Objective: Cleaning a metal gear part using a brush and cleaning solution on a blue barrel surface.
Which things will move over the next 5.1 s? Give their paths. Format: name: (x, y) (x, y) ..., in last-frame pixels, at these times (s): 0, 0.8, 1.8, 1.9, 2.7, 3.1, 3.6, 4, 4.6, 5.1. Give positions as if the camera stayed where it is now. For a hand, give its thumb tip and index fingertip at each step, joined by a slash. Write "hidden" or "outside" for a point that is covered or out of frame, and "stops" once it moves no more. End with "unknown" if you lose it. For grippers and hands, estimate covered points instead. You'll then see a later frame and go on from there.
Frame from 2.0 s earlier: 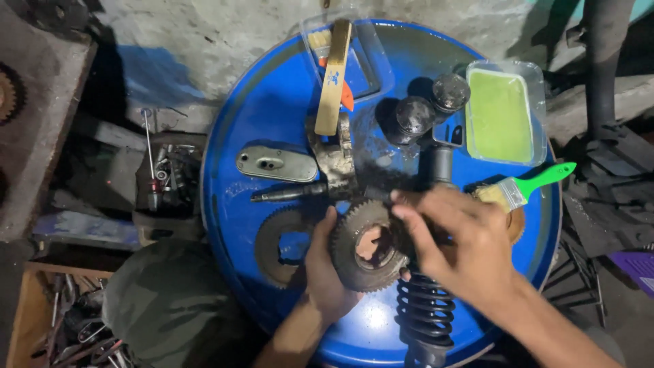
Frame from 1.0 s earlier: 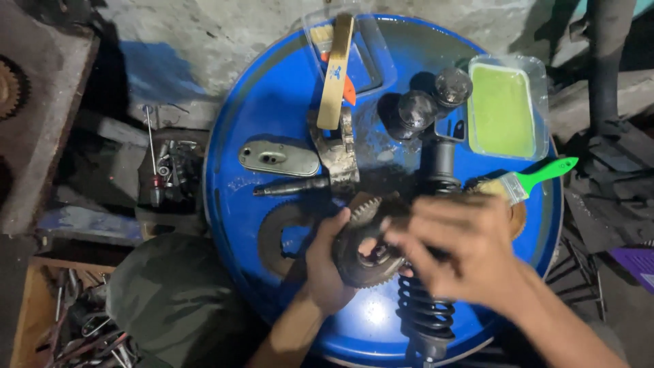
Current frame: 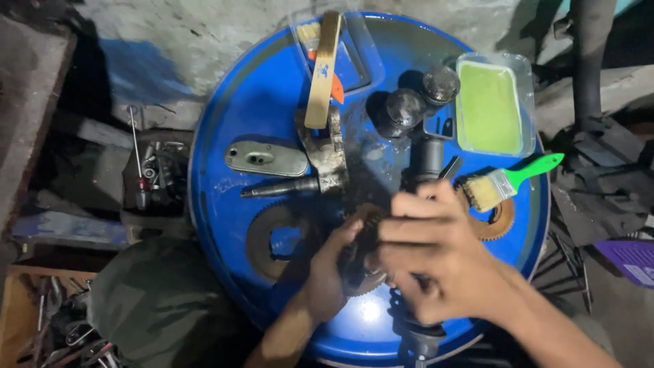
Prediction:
metal gear: (364, 251) (365, 251) (370, 255) (364, 247) (369, 245) (383, 241) (385, 227) (375, 214) (364, 209) (352, 210)
small black scrub brush: (403, 223) (410, 214) (408, 209) (395, 218) (421, 202) (432, 233) (448, 192) (461, 168) (428, 206) (403, 227)
left hand: (356, 226)/(385, 216) (361, 225)/(387, 223) (346, 220)/(396, 221) (339, 219)/(375, 200) (352, 245)/(379, 205) (364, 242)/(400, 204) (363, 217)/(400, 192) (325, 179)/(403, 175) (320, 186)/(377, 141) (310, 188)/(367, 146)
right hand: (398, 250)/(398, 278) (416, 262)/(422, 277) (394, 211)/(403, 231) (390, 219)/(391, 241) (407, 212)/(413, 223) (411, 243)/(420, 259) (430, 204)/(435, 225) (448, 174)/(447, 168) (440, 217)/(419, 231) (403, 234)/(387, 253)

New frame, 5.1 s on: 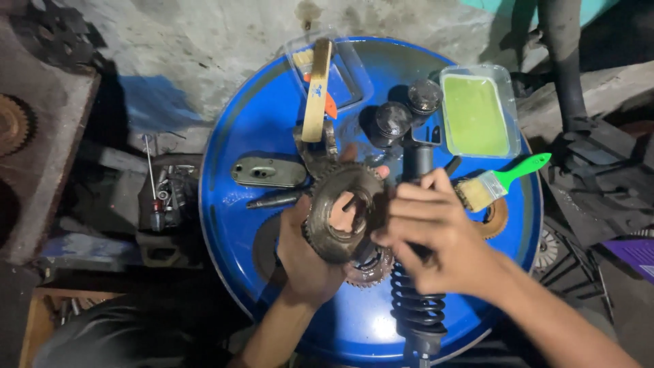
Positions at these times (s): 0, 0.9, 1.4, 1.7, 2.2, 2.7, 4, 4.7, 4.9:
metal gear: (345, 213) (338, 206) (333, 207) (330, 210) (329, 210) (330, 211) (324, 212) stops
small black scrub brush: (393, 227) (372, 229) (381, 221) (383, 221) (368, 237) (363, 238) (384, 214) (381, 215) (355, 241)
left hand: (307, 194)/(357, 156) (291, 203)/(335, 172) (292, 205)/(331, 156) (288, 208)/(330, 161) (285, 210)/(327, 159) (286, 213)/(329, 156) (277, 209)/(327, 155) (285, 213)/(330, 157) (276, 206)/(325, 159)
right hand: (394, 234)/(380, 252) (377, 235)/(365, 248) (383, 228)/(378, 237) (390, 228)/(384, 241) (369, 239)/(359, 251) (376, 234)/(362, 256) (393, 217)/(381, 235) (383, 221)/(379, 237) (347, 248)/(348, 250)

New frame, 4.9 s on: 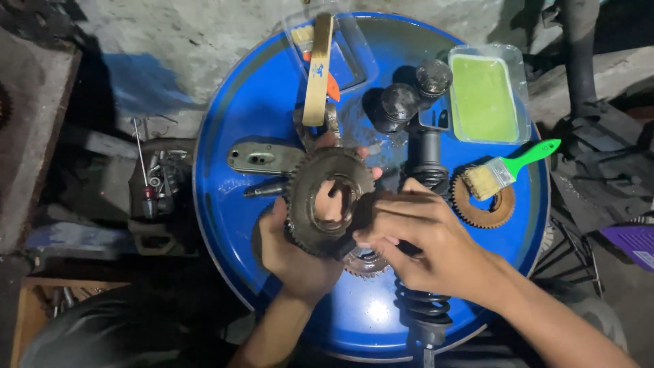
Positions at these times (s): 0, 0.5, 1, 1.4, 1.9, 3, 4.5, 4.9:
metal gear: (330, 201) (331, 199) (335, 199) (337, 199) (335, 199) (341, 201) (341, 198) (356, 189)
small black scrub brush: (366, 232) (354, 235) (387, 214) (360, 235) (527, 107) (395, 215) (357, 240) (387, 223)
left hand: (281, 195)/(334, 144) (283, 188)/(339, 142) (286, 186)/(342, 142) (288, 189)/(344, 143) (298, 209)/(345, 137) (294, 191)/(352, 139) (296, 185)/(355, 146) (306, 159)/(377, 135)
right hand: (358, 241)/(358, 242) (354, 240)/(353, 250) (389, 219)/(381, 233) (364, 233)/(353, 241) (545, 125)/(517, 96) (394, 231)/(392, 224) (358, 244)/(351, 243) (390, 226)/(385, 226)

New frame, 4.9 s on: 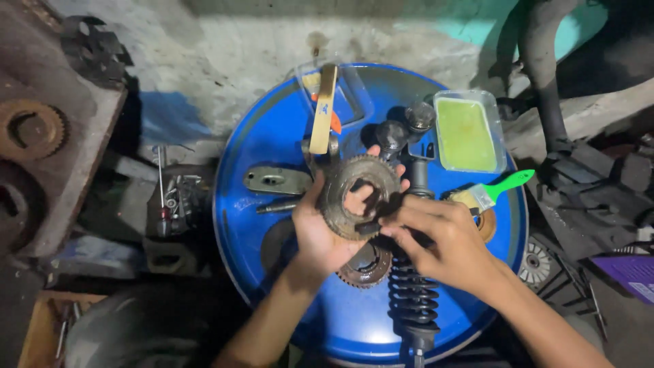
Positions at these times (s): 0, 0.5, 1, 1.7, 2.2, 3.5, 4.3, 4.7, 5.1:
metal gear: (360, 197) (361, 189) (368, 191) (365, 183) (362, 176) (365, 176) (365, 180) stops
small black scrub brush: (385, 226) (392, 217) (408, 211) (407, 204) (406, 195) (408, 199) (379, 218) (373, 218) (384, 218)
left hand: (319, 170)/(379, 153) (319, 161)/(370, 142) (331, 165)/(384, 148) (329, 164)/(375, 140) (323, 155)/(370, 131) (327, 159)/(383, 135) (328, 166)/(380, 139) (328, 165)/(373, 144) (332, 165)/(384, 139)
right hand: (388, 228)/(384, 229) (388, 220)/(395, 224) (400, 216)/(408, 221) (393, 210)/(401, 211) (396, 201)/(403, 204) (397, 206)/(399, 213) (367, 220)/(370, 222) (366, 221)/(367, 219) (376, 221)/(378, 231)

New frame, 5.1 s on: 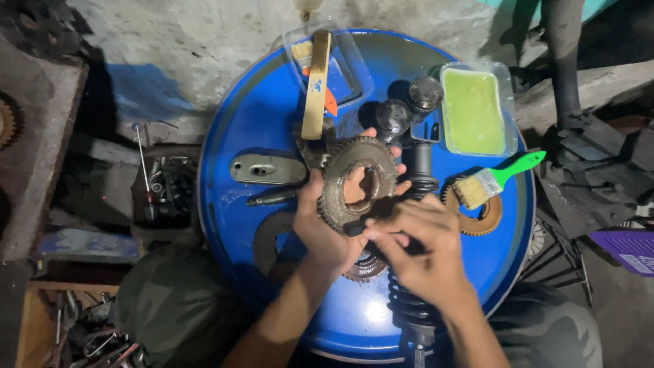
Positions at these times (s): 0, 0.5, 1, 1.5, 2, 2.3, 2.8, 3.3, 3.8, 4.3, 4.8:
metal gear: (358, 186) (355, 186) (359, 189) (360, 189) (355, 191) (364, 192) (364, 192) (365, 196) (364, 199) (361, 193) (362, 194)
small black scrub brush: (374, 226) (369, 225) (376, 227) (390, 216) (393, 223) (370, 235) (370, 230) (367, 232) (377, 233) (366, 234) (365, 232)
left hand: (315, 170)/(372, 136) (313, 169)/(370, 138) (318, 169)/(376, 141) (328, 176)/(375, 141) (321, 179)/(375, 145) (330, 169)/(385, 147) (326, 170)/(384, 148) (329, 175)/(384, 151) (333, 176)/(388, 153) (321, 170)/(380, 147) (325, 170)/(383, 150)
right hand: (366, 230)/(368, 239) (357, 233)/(364, 237) (363, 236)/(367, 240) (375, 220)/(383, 229) (381, 230)/(385, 229) (361, 238)/(362, 239) (360, 233)/(363, 235) (356, 234)/(358, 235) (363, 239)/(369, 237) (355, 236)/(357, 235) (353, 235)/(360, 236)

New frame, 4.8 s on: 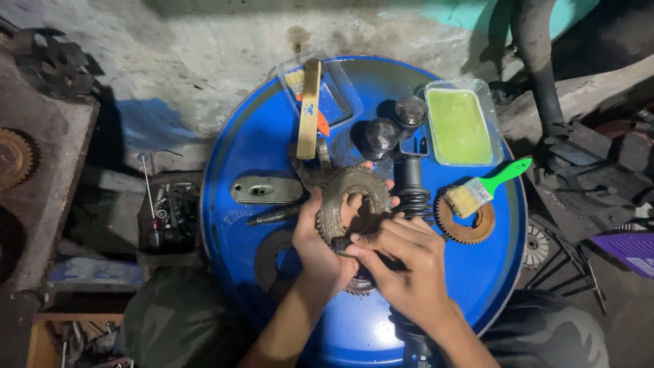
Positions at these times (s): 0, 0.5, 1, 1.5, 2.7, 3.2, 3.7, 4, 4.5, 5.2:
metal gear: (354, 208) (352, 208) (349, 205) (356, 212) (353, 216) (335, 208) (335, 207) (348, 212) (325, 204) (329, 207)
small black scrub brush: (358, 243) (359, 243) (356, 244) (357, 244) (363, 246) (460, 180) (490, 164) (478, 168) (398, 222) (401, 236)
left hand: (318, 187)/(371, 166) (314, 189)/(366, 165) (311, 186)/(362, 162) (322, 190)/(375, 168) (322, 187)/(369, 176) (285, 187)/(358, 158) (300, 190)/(362, 162) (335, 221)/(375, 172) (280, 185)/(348, 155) (294, 195)/(360, 168)
right hand: (346, 247)/(353, 247) (349, 247)/(352, 244) (346, 248)/(349, 248) (349, 249)/(349, 247) (354, 252)/(353, 246) (483, 211)/(455, 173) (501, 180)/(497, 159) (492, 187)/(481, 162) (402, 231)/(403, 220) (402, 246)/(403, 242)

